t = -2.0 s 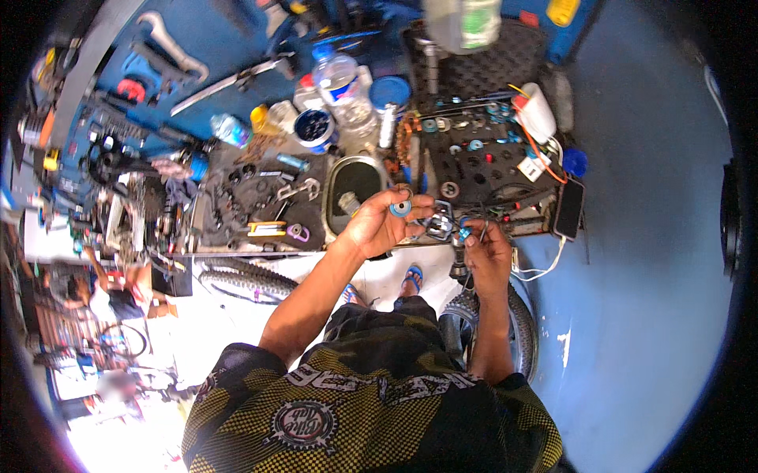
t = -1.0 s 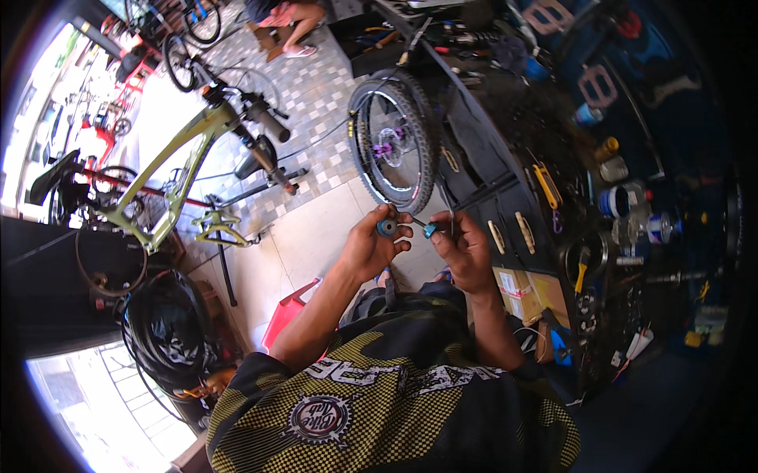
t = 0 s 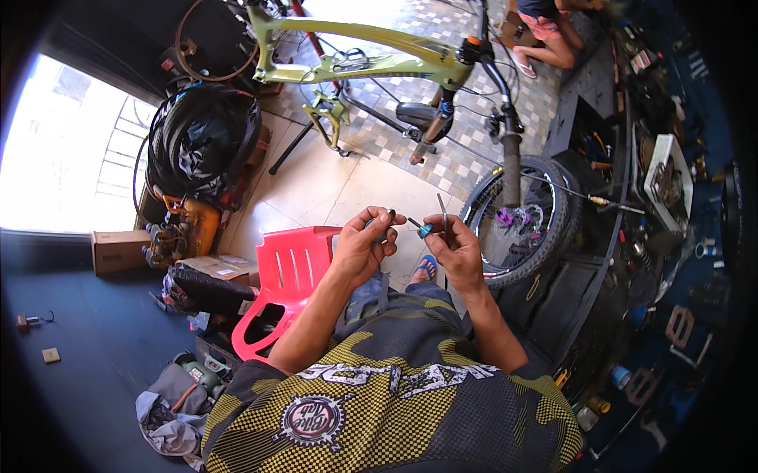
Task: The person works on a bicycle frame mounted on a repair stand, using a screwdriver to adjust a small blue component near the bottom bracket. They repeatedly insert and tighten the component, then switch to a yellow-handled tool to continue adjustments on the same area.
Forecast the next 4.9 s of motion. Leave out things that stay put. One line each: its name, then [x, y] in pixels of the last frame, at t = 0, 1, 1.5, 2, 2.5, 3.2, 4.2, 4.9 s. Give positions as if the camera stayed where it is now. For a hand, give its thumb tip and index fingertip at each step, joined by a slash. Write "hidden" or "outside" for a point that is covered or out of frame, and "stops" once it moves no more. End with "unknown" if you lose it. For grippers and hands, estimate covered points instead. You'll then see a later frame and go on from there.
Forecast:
blue cylindrical press cup: [372, 226] [259, 148] [235, 124] [199, 114] [190, 98] [194, 73] [178, 81] [205, 82]
bolt with blue collar: [424, 231] [281, 138] [251, 112] [217, 95] [197, 92] [206, 63] [185, 80] [216, 83]
long silver hex key: [443, 213] [287, 118] [252, 100] [219, 86] [202, 83] [202, 68] [188, 74] [221, 83]
left hand: [383, 213]/[385, 218] [275, 140]/[268, 139] [249, 111]/[241, 117] [207, 107]/[203, 113] [193, 86]/[190, 93] [203, 66]/[199, 71] [183, 78]/[185, 79] [210, 88]/[214, 78]
right hand: [428, 236]/[428, 221] [288, 140]/[278, 126] [261, 113]/[252, 104] [222, 95]/[217, 89] [195, 95]/[202, 92] [201, 74]/[204, 66] [180, 81]/[189, 76] [213, 84]/[220, 82]

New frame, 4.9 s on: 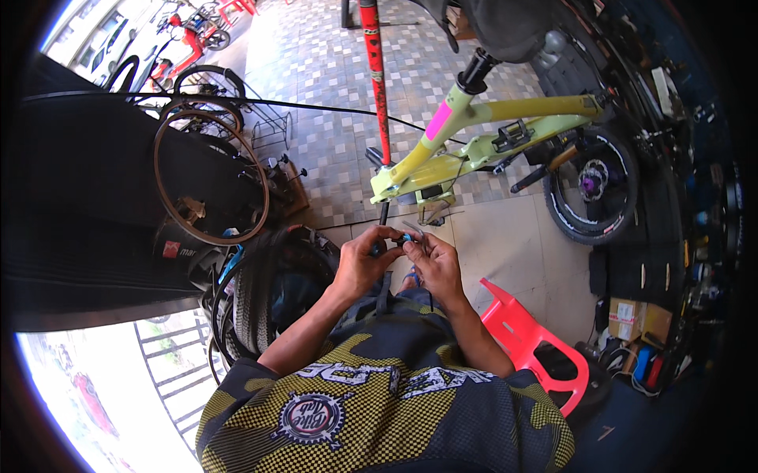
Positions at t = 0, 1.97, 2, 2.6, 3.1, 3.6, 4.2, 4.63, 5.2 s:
bolt with blue collar: [406, 239] [383, 206] [382, 206] [397, 200] [395, 194] stops
long silver hex key: [418, 235] [393, 218] [393, 218] [370, 218] [390, 206] hidden hidden hidden [374, 220]
left hand: [402, 252]/[394, 235] [375, 212]/[383, 201] [375, 211]/[382, 200] [378, 165]/[382, 163] [385, 159]/[381, 163] [384, 155]/[381, 160] [386, 159]/[381, 164] stops
right hand: [410, 243]/[402, 234] [383, 210]/[385, 212] [383, 209]/[385, 213] [391, 199]/[400, 204] [388, 194]/[398, 202] [387, 190]/[400, 198] [387, 189]/[398, 198] [389, 197]/[394, 194] [392, 200]/[395, 200]

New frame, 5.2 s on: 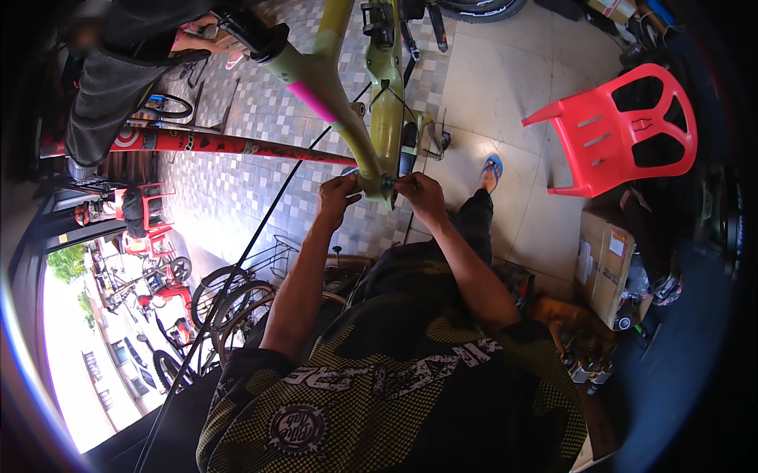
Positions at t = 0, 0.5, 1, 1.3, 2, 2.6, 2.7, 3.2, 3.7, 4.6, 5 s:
long silver hex key: [410, 216] [407, 211] [401, 214] [401, 216] [394, 218] [394, 218] [394, 218] [392, 218] [390, 218] [391, 218] [422, 183]
left hand: [352, 176]/[357, 178] [353, 177]/[359, 179] [354, 178]/[361, 180] [355, 177]/[362, 180] [358, 178]/[362, 178] [359, 177]/[362, 174] [359, 179]/[359, 171] [361, 177]/[366, 181] [360, 179]/[365, 180] [379, 193]/[355, 167] [398, 194]/[361, 160]
right hand: [397, 186]/[399, 183] [401, 184]/[404, 184] [400, 184]/[404, 187] [401, 182]/[406, 187] [401, 185]/[408, 186] [404, 180]/[407, 194] [404, 181]/[406, 195] [405, 179]/[407, 197] [405, 179]/[407, 197] [405, 178]/[408, 191] [427, 182]/[429, 191]

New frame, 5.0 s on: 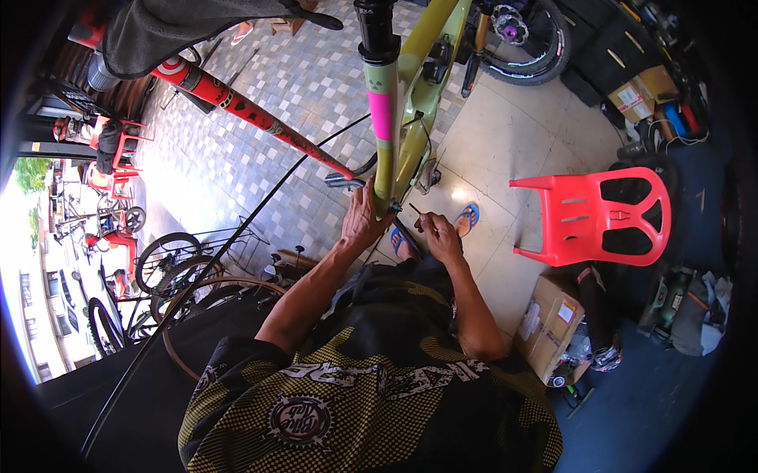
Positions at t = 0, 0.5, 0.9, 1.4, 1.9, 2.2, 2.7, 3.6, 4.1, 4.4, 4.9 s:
long silver hex key: [418, 214] [414, 220] [414, 219] [415, 218] [415, 248] [413, 252] [417, 222] [531, 171] [558, 98] [548, 43] [575, 36]
left hand: [394, 218]/[371, 176] [393, 215]/[374, 178] [393, 217]/[371, 176] [392, 216]/[374, 180] [392, 216]/[374, 181] [390, 218]/[363, 188] [392, 217]/[366, 196] [511, 202]/[498, 172] [556, 93]/[556, 85] [547, 44]/[545, 43] [574, 33]/[569, 36]
right hand: [424, 215]/[421, 223] [419, 226]/[419, 226] [420, 227]/[423, 223] [420, 222]/[421, 220] [423, 217]/[418, 228] [422, 218]/[420, 227] [420, 218]/[415, 229] [537, 158]/[533, 167] [564, 90]/[554, 95] [618, 49]/[618, 48] [624, 11]/[623, 5]

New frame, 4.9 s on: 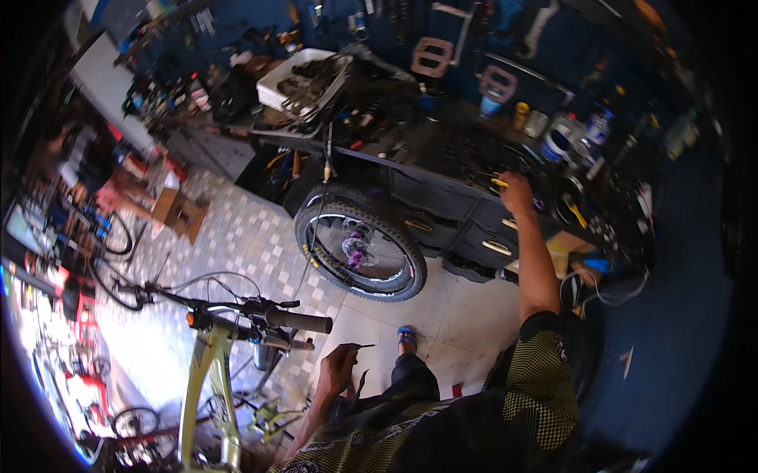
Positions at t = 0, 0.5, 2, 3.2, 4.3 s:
bolt with blue collar: [233, 472] [233, 472] [233, 472] hidden [251, 460]
long silver hex key: [360, 349] [351, 359] outside [198, 472] [212, 463]
yellow folding hex tool: [502, 183] [518, 168] outside outside outside
left hand: [354, 351]/[355, 347] [349, 361]/[351, 360] outside outside/[202, 472] [215, 448]/[221, 449]
right hand: [504, 188]/[503, 176] [519, 171]/[518, 154] outside outside outside/[254, 472]

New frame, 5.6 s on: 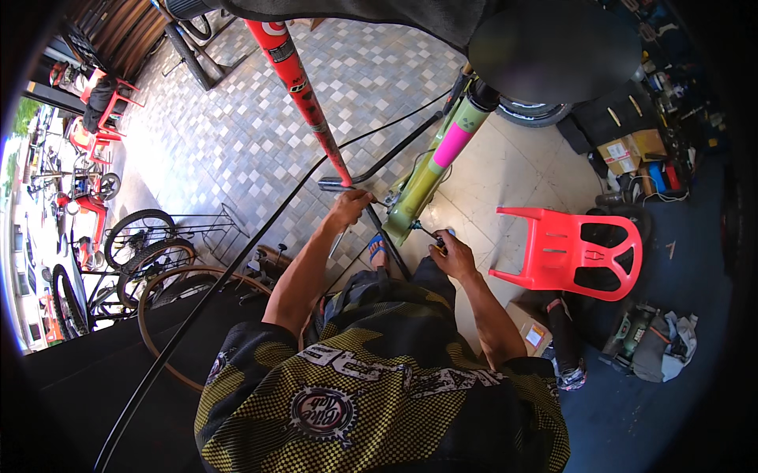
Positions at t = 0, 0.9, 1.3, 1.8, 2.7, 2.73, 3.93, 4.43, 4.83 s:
long silver hex key: [340, 236] [378, 206] [377, 207] [366, 207] [363, 222] [364, 221] [368, 202] [360, 196] [366, 204]
yellow folding hex tool: [441, 242] [438, 243] [450, 264] [444, 254] [440, 251] [441, 251] [451, 264] [439, 248] [459, 248]
left hand: [371, 194]/[373, 202] [379, 199]/[369, 203] [378, 199]/[367, 203] [369, 202]/[364, 204] [345, 231]/[351, 238] [346, 229]/[353, 235] [371, 191]/[374, 206] [365, 187]/[362, 206] [371, 195]/[359, 214]
right hand: [431, 248]/[437, 235] [430, 246]/[437, 242] [427, 248]/[433, 250] [429, 249]/[438, 245] [431, 248]/[439, 247] [431, 248]/[439, 247] [433, 255]/[426, 256] [424, 258]/[438, 250] [448, 244]/[447, 234]

